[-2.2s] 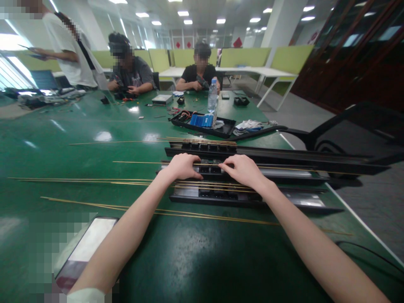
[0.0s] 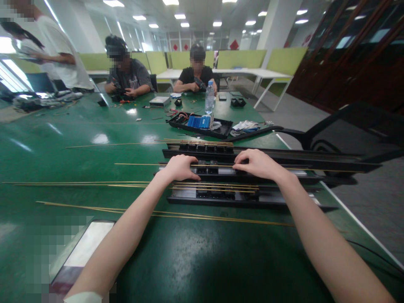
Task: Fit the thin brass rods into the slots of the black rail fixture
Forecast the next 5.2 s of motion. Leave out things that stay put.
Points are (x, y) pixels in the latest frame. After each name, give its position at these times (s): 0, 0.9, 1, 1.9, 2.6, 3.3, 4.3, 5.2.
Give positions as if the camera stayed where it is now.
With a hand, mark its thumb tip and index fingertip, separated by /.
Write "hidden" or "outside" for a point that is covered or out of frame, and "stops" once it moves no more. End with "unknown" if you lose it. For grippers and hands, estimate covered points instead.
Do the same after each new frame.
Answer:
right hand: (234, 166)/(237, 167) (216, 165)/(219, 172) (215, 165)/(218, 171) (216, 165)/(219, 171) (216, 165)/(220, 171) (217, 165)/(220, 170) (220, 165)/(223, 169) (222, 165)/(226, 170)

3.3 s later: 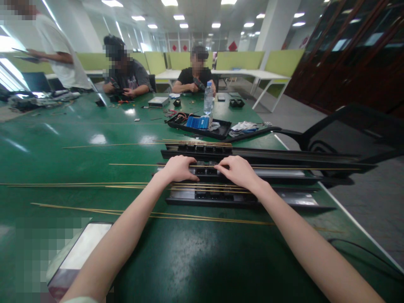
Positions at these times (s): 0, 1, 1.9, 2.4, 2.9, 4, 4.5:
right hand: (216, 166)/(218, 170) (219, 166)/(222, 170) (221, 166)/(225, 170) stops

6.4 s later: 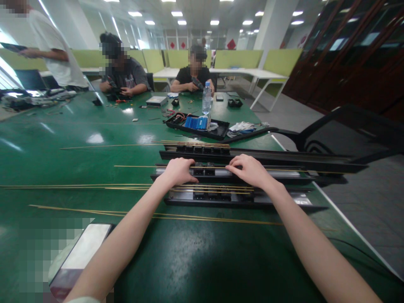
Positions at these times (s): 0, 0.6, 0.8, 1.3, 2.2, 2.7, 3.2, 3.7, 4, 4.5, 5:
right hand: (227, 167)/(230, 173) (222, 166)/(225, 171) (215, 169)/(219, 172) stops

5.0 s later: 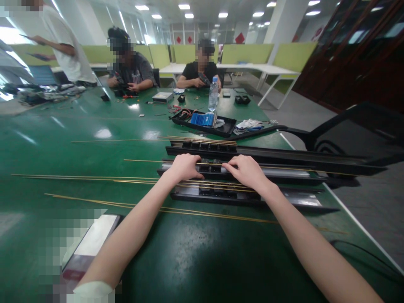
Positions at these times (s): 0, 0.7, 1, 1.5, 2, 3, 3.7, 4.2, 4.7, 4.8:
thin brass rod: (237, 165) (235, 166) (235, 166) (228, 167) (224, 167) (228, 167) (229, 166) (230, 165) (235, 164) (236, 165)

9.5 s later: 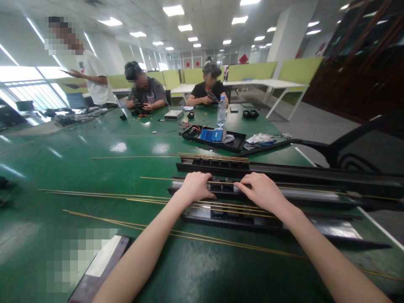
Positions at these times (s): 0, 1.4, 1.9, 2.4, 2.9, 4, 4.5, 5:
right hand: (236, 184)/(240, 189) (235, 184)/(240, 190) (236, 184)/(241, 190) (235, 184)/(241, 190) (236, 184)/(242, 191) (241, 183)/(247, 190) (244, 184)/(251, 192) (245, 184)/(251, 192)

